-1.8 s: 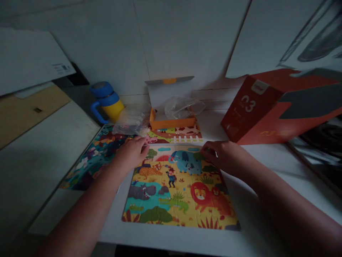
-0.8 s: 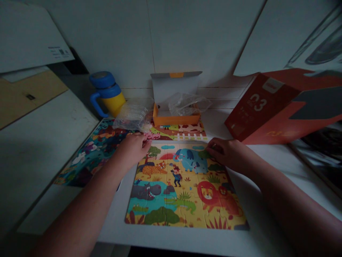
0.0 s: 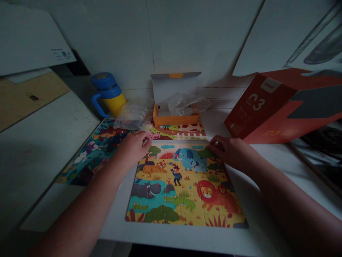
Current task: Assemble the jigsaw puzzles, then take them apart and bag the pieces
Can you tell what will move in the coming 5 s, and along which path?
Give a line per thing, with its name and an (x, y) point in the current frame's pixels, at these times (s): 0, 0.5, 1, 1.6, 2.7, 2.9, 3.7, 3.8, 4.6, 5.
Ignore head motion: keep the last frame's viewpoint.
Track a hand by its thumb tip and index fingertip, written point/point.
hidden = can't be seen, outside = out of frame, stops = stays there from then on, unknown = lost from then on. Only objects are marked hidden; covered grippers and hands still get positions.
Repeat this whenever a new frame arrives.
clear plastic bag: (133, 116) (129, 114) (150, 122) (143, 173) (194, 151) (192, 151) (142, 112) (140, 107) stops
left hand: (150, 140)/(149, 141) (144, 133)/(139, 123) (113, 125)/(127, 130) (83, 112)/(97, 142) (160, 144)/(161, 139) (159, 147)/(161, 146) (117, 118)/(115, 117) (117, 114)/(116, 116) (133, 122)/(127, 120) (149, 138)/(145, 139)
right hand: (209, 146)/(211, 148) (208, 147)/(211, 148) (207, 146)/(209, 147) (203, 154)/(201, 132) (219, 139)/(217, 137) (215, 142)/(213, 138) (207, 152)/(206, 137) (207, 151)/(204, 139) (207, 148)/(203, 147) (209, 154)/(212, 143)

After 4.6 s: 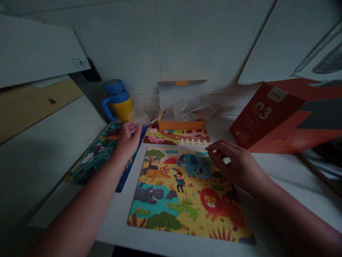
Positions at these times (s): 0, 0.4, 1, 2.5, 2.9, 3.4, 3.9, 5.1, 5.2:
safari animal jigsaw puzzle: (186, 188) (186, 188) (186, 188) (186, 186) (188, 186) (192, 186) stops
stack of jigsaw pieces: hidden hidden hidden hidden hidden (149, 152) (151, 148) (147, 167) (146, 168)
left hand: (140, 125)/(134, 123) (154, 142)/(150, 143) (158, 159)/(151, 149) (160, 158)/(158, 150) (159, 151)/(155, 152) (156, 157)/(152, 154) (157, 150)/(155, 147) (150, 178)/(149, 164) (149, 179)/(151, 166)
right hand: (212, 155)/(208, 153) (214, 161)/(217, 150) (213, 166)/(217, 152) (211, 151)/(221, 149) (210, 153)/(218, 151) (205, 166)/(209, 161) (205, 168)/(208, 162) stops

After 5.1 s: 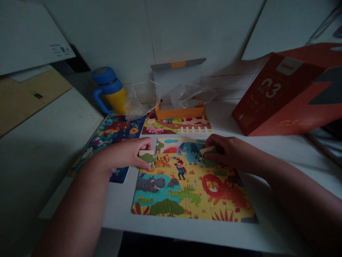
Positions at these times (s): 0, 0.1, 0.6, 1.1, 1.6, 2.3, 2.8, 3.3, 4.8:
stack of jigsaw pieces: (146, 158) (146, 159) (138, 170) (144, 166) (158, 155) (160, 156) (160, 156) (162, 145) (163, 138)
stack of jigsaw pieces: (208, 152) (209, 152) (257, 180) (249, 170) (227, 155) (228, 156) (232, 156) (224, 138) (214, 141)
left hand: (150, 169)/(148, 155) (149, 170)/(150, 157) (140, 185)/(140, 172) (148, 178)/(148, 166) (167, 166)/(161, 158) (166, 166)/(164, 155) (166, 166)/(164, 155) (169, 151)/(166, 144) (173, 145)/(169, 139)
right hand: (205, 155)/(208, 150) (205, 155)/(210, 150) (237, 171)/(245, 171) (231, 158)/(235, 159) (233, 159)/(229, 147) (230, 166)/(228, 152) (227, 166)/(227, 156) (213, 144)/(219, 142) (203, 150)/(210, 146)

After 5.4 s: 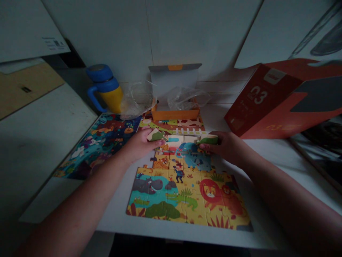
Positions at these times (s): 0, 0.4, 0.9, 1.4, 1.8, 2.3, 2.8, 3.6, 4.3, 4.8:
stack of jigsaw pieces: (157, 136) (153, 135) (164, 143) (170, 147) (172, 147) (172, 148) (166, 145) (158, 154) (160, 158) (160, 158)
stack of jigsaw pieces: (208, 140) (212, 141) (199, 147) (198, 148) (195, 148) (197, 147) (200, 146) (210, 160) (206, 163) (206, 163)
left hand: (166, 142)/(163, 136) (161, 142)/(158, 136) (174, 150)/(169, 145) (176, 153)/(174, 145) (177, 155)/(177, 142) (178, 157)/(175, 145) (174, 150)/(172, 130) (165, 164)/(162, 151) (163, 170)/(164, 154) (165, 172)/(165, 153)
right hand: (198, 146)/(202, 146) (205, 147)/(207, 150) (191, 154)/(197, 146) (191, 156)/(194, 144) (189, 157)/(188, 142) (190, 154)/(189, 144) (193, 152)/(192, 140) (210, 168)/(204, 159) (205, 172)/(200, 158) (206, 174)/(199, 159)

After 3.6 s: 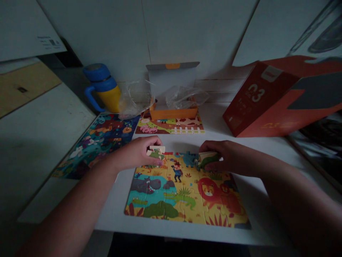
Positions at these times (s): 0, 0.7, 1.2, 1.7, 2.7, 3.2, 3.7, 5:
stack of jigsaw pieces: (156, 153) (159, 157) (158, 157) (159, 157) (158, 157) (163, 157) (175, 161) (172, 155)
stack of jigsaw pieces: (208, 158) (205, 161) (204, 162) (204, 163) (189, 178) (199, 167) (195, 164) (199, 157)
left hand: (163, 163)/(160, 151) (162, 170)/(163, 153) (164, 171)/(163, 153) (165, 170)/(165, 153) (165, 170)/(161, 159) (174, 170)/(167, 160) (183, 175)/(177, 158) (181, 166)/(179, 153)
right hand: (208, 166)/(202, 157) (203, 171)/(198, 156) (204, 172)/(198, 157) (204, 176)/(195, 161) (189, 196)/(173, 171) (196, 184)/(187, 168) (194, 176)/(191, 158) (194, 167)/(196, 163)

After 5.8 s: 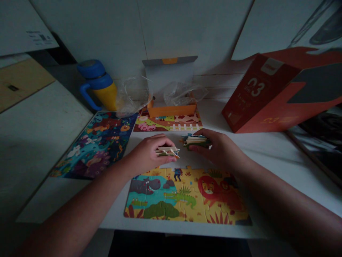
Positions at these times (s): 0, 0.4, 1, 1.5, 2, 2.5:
stack of jigsaw pieces: (168, 152) (172, 153) (172, 147) (175, 147) (171, 145) (161, 134)
stack of jigsaw pieces: (196, 141) (186, 144) (186, 145) hidden hidden hidden
left hand: (176, 158)/(174, 151) (180, 160)/(177, 152) (181, 157)/(172, 143) (179, 156)/(180, 138) (175, 151)/(177, 141) (169, 138)/(163, 130)
right hand: (189, 147)/(191, 142) (186, 151)/(184, 144) (186, 150)/(186, 149) (186, 152)/(176, 142) (184, 155)/(177, 141) (179, 225)/(163, 191)

